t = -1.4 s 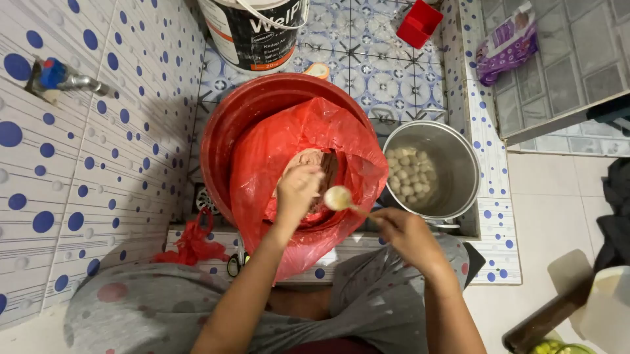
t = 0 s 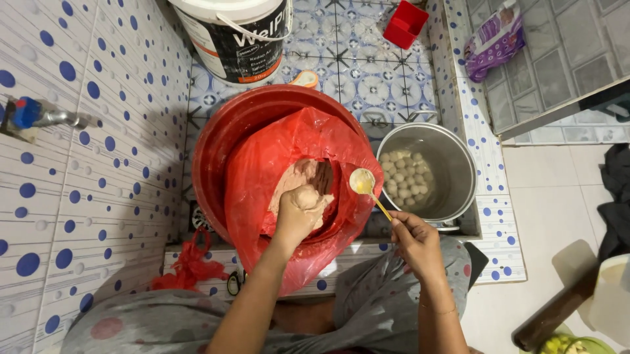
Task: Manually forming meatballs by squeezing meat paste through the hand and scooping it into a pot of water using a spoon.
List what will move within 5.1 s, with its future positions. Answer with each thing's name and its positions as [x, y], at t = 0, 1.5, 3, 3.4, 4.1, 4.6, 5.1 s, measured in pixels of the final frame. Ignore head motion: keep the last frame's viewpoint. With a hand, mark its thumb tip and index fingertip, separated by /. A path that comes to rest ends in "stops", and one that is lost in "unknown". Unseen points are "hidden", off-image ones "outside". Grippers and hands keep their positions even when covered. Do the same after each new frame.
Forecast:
gold metal spoon: [373, 196] [381, 192] [383, 193] [384, 191] [353, 195] [330, 197] [335, 213]
left hand: [325, 200]/[316, 206] [337, 207]/[333, 200] [347, 209]/[342, 202] [339, 211]/[329, 215] [345, 209]/[334, 198] [332, 197]/[325, 199] [310, 207]/[309, 205]
right hand: [396, 221]/[389, 213] [402, 219]/[395, 210] [404, 219]/[397, 212] [404, 220]/[397, 212] [383, 235]/[378, 216] [362, 231]/[353, 213] [361, 230]/[353, 228]

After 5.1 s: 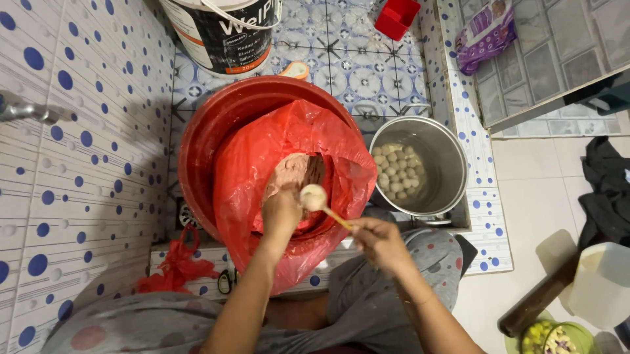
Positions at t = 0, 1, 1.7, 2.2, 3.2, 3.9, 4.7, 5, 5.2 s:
gold metal spoon: [328, 210] [420, 152] [342, 220] [355, 225] [360, 229] stops
handful of pink meat paste: [289, 200] [288, 193] [302, 207] [278, 194] [287, 201] [292, 200] [291, 199] [287, 206] [284, 203]
left hand: [301, 204]/[300, 201] [300, 185]/[285, 195] [327, 214]/[337, 211] [276, 188]/[285, 180] [312, 202]/[301, 200] [314, 205]/[309, 200] [308, 204]/[305, 197] [311, 211]/[303, 189] [320, 210]/[306, 182]
right hand: [354, 228]/[346, 225] [433, 175]/[428, 172] [364, 229]/[352, 222] [388, 247]/[376, 239] stops

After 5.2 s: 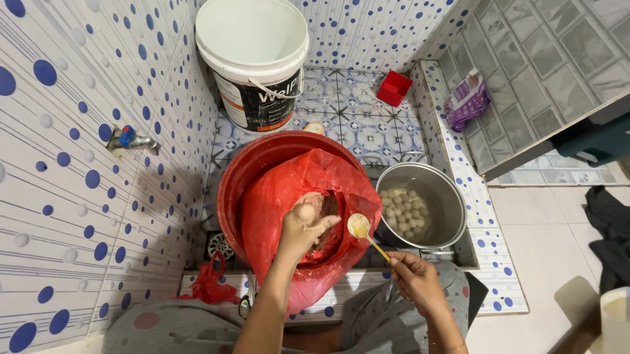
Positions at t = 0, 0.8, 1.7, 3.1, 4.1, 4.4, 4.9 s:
gold metal spoon: [370, 240] [416, 228] [370, 216] [322, 234] [423, 210] [428, 207] [426, 201]
handful of pink meat paste: [307, 215] [306, 218] [310, 215] [301, 230] [298, 227] [306, 231] [311, 205]
left hand: [335, 220]/[324, 200] [328, 221]/[325, 210] [335, 222]/[325, 198] [305, 229]/[304, 234] [310, 233]/[301, 226] [323, 240]/[316, 232] [315, 216]/[316, 205]
right hand: [393, 259]/[383, 257] [431, 255]/[423, 246] [393, 243]/[385, 234] [343, 249]/[333, 245] [431, 218]/[427, 215] [438, 222]/[436, 218] [438, 219]/[435, 214]

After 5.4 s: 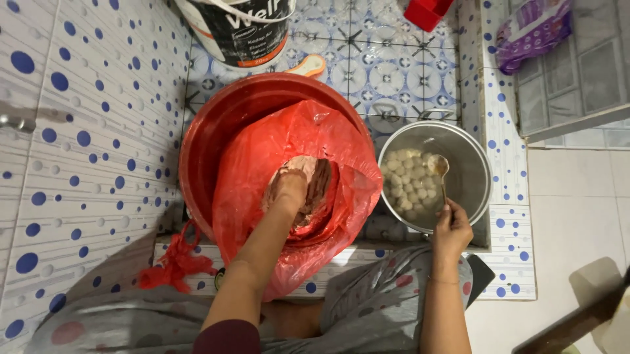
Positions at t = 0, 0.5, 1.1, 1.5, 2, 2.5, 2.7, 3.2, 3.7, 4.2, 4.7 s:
gold metal spoon: [443, 181] [442, 181] [458, 216] [461, 211] stops
handful of pink meat paste: [293, 177] [289, 193] [291, 206] [288, 193] [286, 201] [282, 203] [287, 203] [292, 216] [286, 221] stops
left hand: [300, 185]/[299, 177] [295, 210]/[292, 201] [290, 225]/[298, 223] [289, 177]/[279, 192] [270, 182]/[293, 170] [304, 201]/[288, 203] [290, 213]/[296, 199] [317, 222]/[306, 218] [280, 202]/[299, 219] [308, 224]/[294, 224] [294, 214]/[295, 217]
right hand: [450, 206]/[448, 200] [449, 206]/[447, 200] [457, 251]/[458, 241] [459, 241]/[456, 232] stops

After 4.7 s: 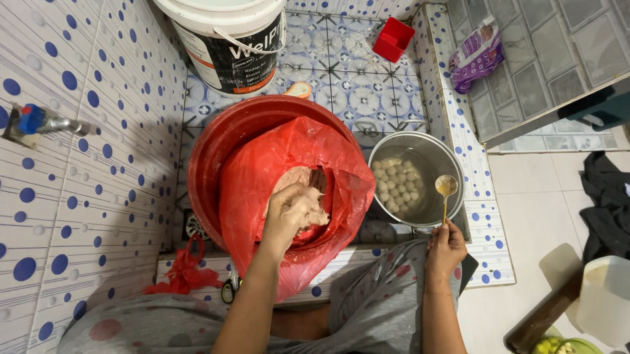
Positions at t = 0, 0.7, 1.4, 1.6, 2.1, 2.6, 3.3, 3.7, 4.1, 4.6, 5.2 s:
gold metal spoon: [446, 200] [445, 200] [446, 200] [446, 200] [445, 200] [449, 190] [380, 192] [346, 200] [325, 201] [321, 215] [408, 182]
handful of pink meat paste: [308, 206] [307, 205] [305, 210] [308, 206] [304, 209] [309, 206] [308, 209] [309, 210] [305, 212] [291, 212] [293, 209]
round pale meatball: hidden hidden hidden hidden hidden hidden hidden [305, 203] [295, 203] [306, 207] [395, 181]
left hand: [312, 199]/[313, 201] [325, 211]/[313, 203] [323, 205]/[316, 211] [319, 202]/[316, 202] [326, 209]/[317, 209] [323, 205]/[324, 195] [320, 206]/[313, 216] [332, 213]/[320, 197] [323, 205]/[323, 199] [303, 207]/[300, 205] [306, 208]/[298, 213]
right hand: [446, 226]/[444, 220] [445, 226]/[444, 220] [446, 226]/[444, 220] [446, 226]/[444, 220] [446, 226]/[445, 219] [449, 220]/[448, 213] [398, 224]/[394, 213] [373, 234]/[368, 219] [359, 235]/[350, 219] [346, 235]/[338, 233] [420, 192]/[417, 192]

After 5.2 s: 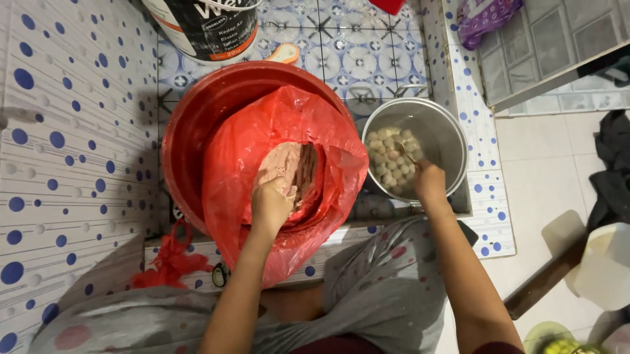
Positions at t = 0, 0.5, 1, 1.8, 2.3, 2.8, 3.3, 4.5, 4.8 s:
gold metal spoon: [407, 154] [406, 148] [322, 220] [338, 204] [440, 185] stops
handful of pink meat paste: [281, 191] [284, 194] [292, 209] [273, 187] [278, 195] [284, 193] [281, 195] stops
left hand: [294, 190]/[286, 195] [298, 186]/[285, 195] [309, 189]/[287, 197] [278, 175]/[274, 171] [302, 184]/[282, 197] [303, 187]/[296, 183] [311, 192]/[292, 200] [311, 194]/[303, 183] [305, 195]/[296, 204]
right hand: [419, 165]/[416, 165] [423, 167]/[418, 164] [347, 235]/[341, 230] [366, 226]/[358, 219] [444, 213]/[440, 206] stops

